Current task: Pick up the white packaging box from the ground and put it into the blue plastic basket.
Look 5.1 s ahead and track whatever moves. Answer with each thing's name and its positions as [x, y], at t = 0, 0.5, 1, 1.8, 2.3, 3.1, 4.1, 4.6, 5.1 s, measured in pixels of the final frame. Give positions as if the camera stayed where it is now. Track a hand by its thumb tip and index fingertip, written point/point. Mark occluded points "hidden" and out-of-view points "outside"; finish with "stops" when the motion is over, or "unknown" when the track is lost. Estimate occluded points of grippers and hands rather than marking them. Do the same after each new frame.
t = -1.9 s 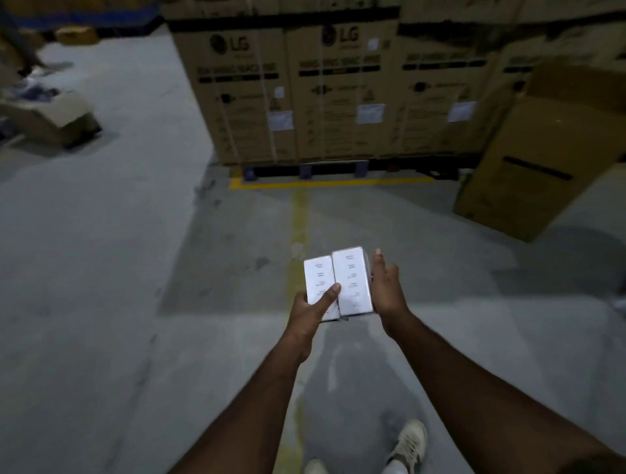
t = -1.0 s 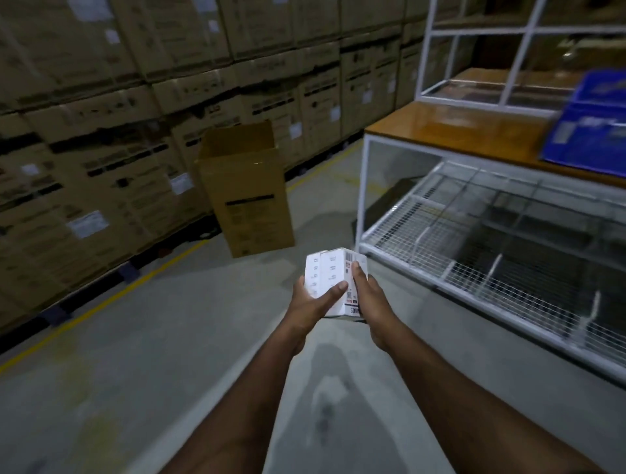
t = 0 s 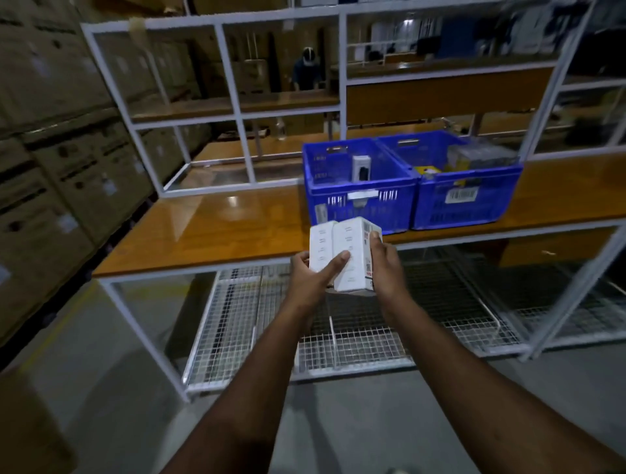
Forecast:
white power bank box: [321, 249] [335, 156] [340, 161] [327, 177] [330, 192] [337, 184] [341, 163] [342, 164] [341, 159]
white power bank box: [355, 254] [358, 156] [360, 156] [344, 172] [345, 191] [356, 197] stops
left hand: [349, 251]/[320, 246] [350, 156]/[331, 157] [348, 139]/[331, 146] [336, 151]/[327, 161] [341, 185]/[328, 183] [339, 185]/[326, 172] [337, 152]/[338, 164] [327, 147]/[343, 159] [337, 149]/[341, 151]
right hand: [374, 231]/[367, 239] [374, 140]/[376, 137] [354, 141]/[362, 142] [334, 167]/[343, 159] [348, 196]/[353, 197] [346, 192]/[349, 194] [345, 151]/[343, 166] [347, 158]/[343, 164] [347, 145]/[339, 152]

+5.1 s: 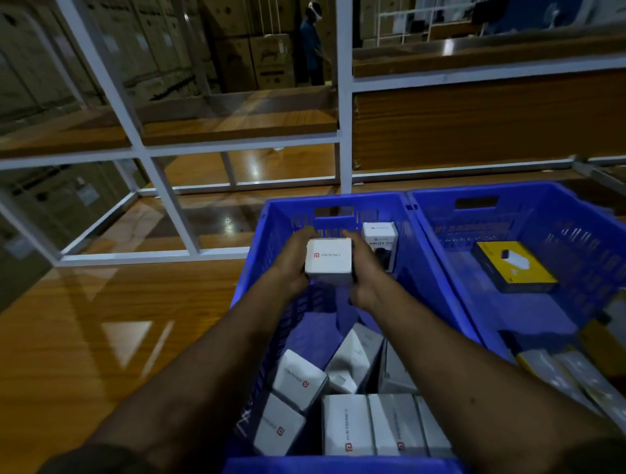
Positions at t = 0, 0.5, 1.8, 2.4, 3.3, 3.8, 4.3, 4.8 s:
white power bank box: [329, 261] [344, 252] [313, 267] [292, 250] [296, 258] [303, 254] [335, 241] [342, 239]
left hand: [320, 236]/[330, 240] [319, 239]/[330, 249] [320, 253]/[324, 251] [308, 242]/[326, 254] [322, 260]/[332, 262] [354, 257]/[322, 250] [368, 250]/[327, 242] [349, 256]/[323, 243]
right hand: [344, 232]/[323, 246] [339, 231]/[332, 239] [342, 263]/[330, 258] [370, 225]/[336, 246] [336, 266]/[344, 255] [335, 282]/[340, 261] [365, 255]/[370, 265] [366, 267]/[371, 271]

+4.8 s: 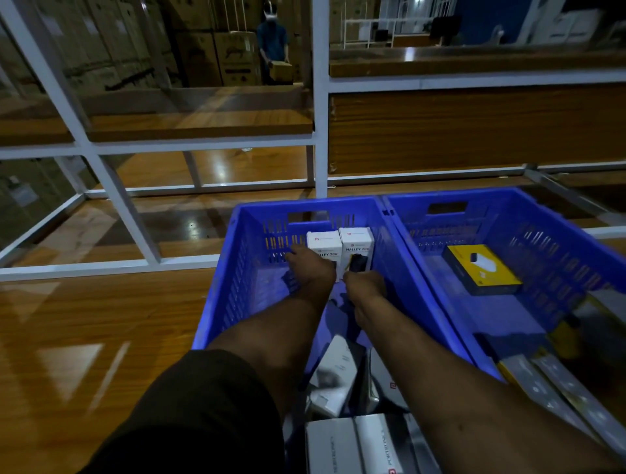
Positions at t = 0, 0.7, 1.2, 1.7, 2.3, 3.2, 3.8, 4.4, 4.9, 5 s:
white power bank box: [335, 375] [335, 375] [332, 372] [311, 301] [313, 259] [312, 273] [321, 264] [318, 246] [304, 251] [300, 248]
left hand: [326, 263]/[298, 250] [310, 269]/[300, 260] [305, 266]/[304, 266] [310, 266]/[300, 264] [309, 254]/[321, 262] [288, 223]/[300, 255] [315, 267]/[316, 262] [326, 272]/[296, 257] [307, 235]/[301, 253] [308, 245]/[288, 252]
right hand: [344, 275]/[349, 279] [315, 342]/[338, 341] [310, 336]/[326, 337] [327, 274]/[323, 272] [334, 236]/[323, 245] [323, 252]/[317, 264] [333, 247]/[326, 249] [330, 252]/[340, 237] [303, 290]/[321, 257] [313, 288]/[326, 260]

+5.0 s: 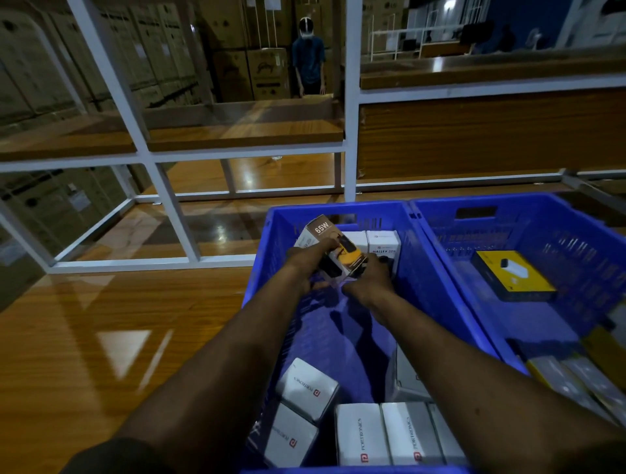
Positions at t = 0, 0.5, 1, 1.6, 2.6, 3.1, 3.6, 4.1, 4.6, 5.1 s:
white power bank box: [331, 246] [306, 251] [320, 247] stops
white power bank box: [405, 377] [405, 377] [405, 377] [405, 377] [357, 288] [346, 267] [347, 256] [347, 251] [381, 268] [394, 260]
left hand: [337, 244]/[317, 251] [325, 254]/[284, 254] [325, 255]/[304, 244] [323, 263]/[305, 252] [336, 267]/[332, 267] [321, 228]/[342, 250] [347, 249]/[351, 254] [342, 264]/[347, 259] [374, 297]/[369, 280] [383, 271]/[375, 271]
right hand: [342, 285]/[354, 259] [355, 271]/[367, 265] [355, 271]/[366, 267] [371, 339]/[395, 334] [371, 277]/[368, 277] [369, 282]/[357, 267] [369, 257]/[374, 240] [353, 249]/[353, 245] [378, 275]/[369, 273] [382, 268]/[372, 261]

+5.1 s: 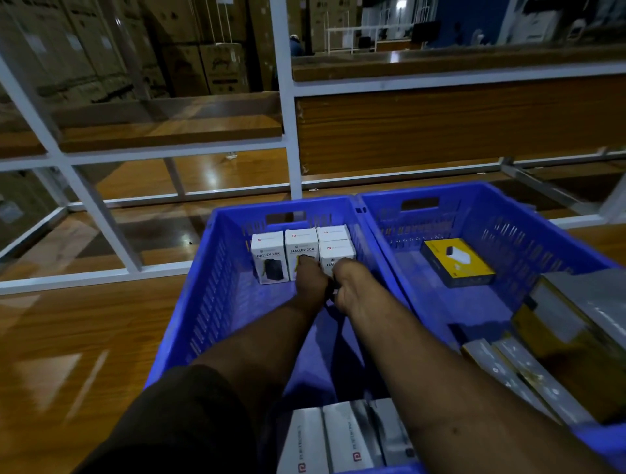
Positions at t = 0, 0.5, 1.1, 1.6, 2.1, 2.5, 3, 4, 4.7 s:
white power bank box: [336, 256] [325, 266] stops
white power bank box: [254, 398] [254, 398] [253, 390] [274, 329] [273, 276] [267, 256] [283, 240] [299, 271] [306, 268]
left hand: [330, 267]/[324, 269] [299, 276]/[306, 275] [259, 292]/[258, 280] [263, 283]/[258, 287] [253, 241]/[269, 266] [251, 259]/[264, 257] [259, 253]/[261, 256] [289, 277]/[282, 251] [284, 284]/[286, 275]
right hand: [329, 265]/[320, 258] [307, 285]/[300, 290] [225, 434]/[238, 399] [277, 306]/[283, 313] [261, 287]/[261, 266] [276, 256]/[276, 260] [284, 245]/[313, 229] [303, 266]/[293, 274] [282, 293]/[278, 298]

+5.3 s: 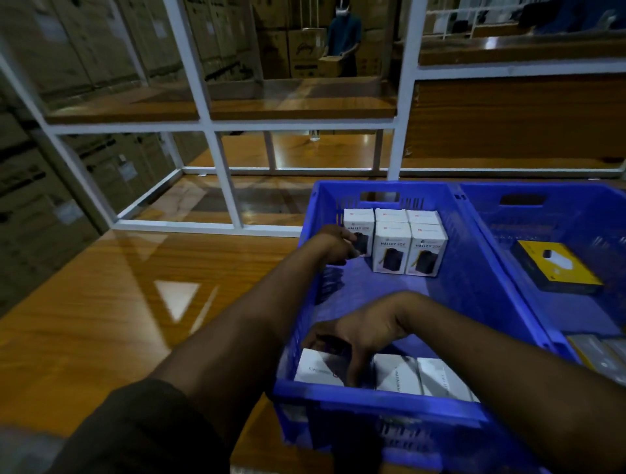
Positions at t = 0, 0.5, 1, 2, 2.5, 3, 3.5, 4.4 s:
white power bank box: [321, 368] [319, 370] [329, 347] [364, 249] [365, 232] [370, 232] [370, 252] [361, 237]
left hand: [354, 256]/[356, 244] [355, 254]/[355, 242] [356, 253]/[354, 244] [363, 221]/[365, 242] [357, 242]/[367, 238] [366, 226]/[340, 190] [378, 246]/[352, 224] [383, 245]/[338, 229]
right hand: [346, 383]/[307, 348] [350, 380]/[315, 350] [341, 344]/[332, 321] [368, 256]/[367, 231] [372, 233]/[378, 227] [389, 206]/[380, 224] [378, 250]/[367, 256] [390, 253]/[381, 254]

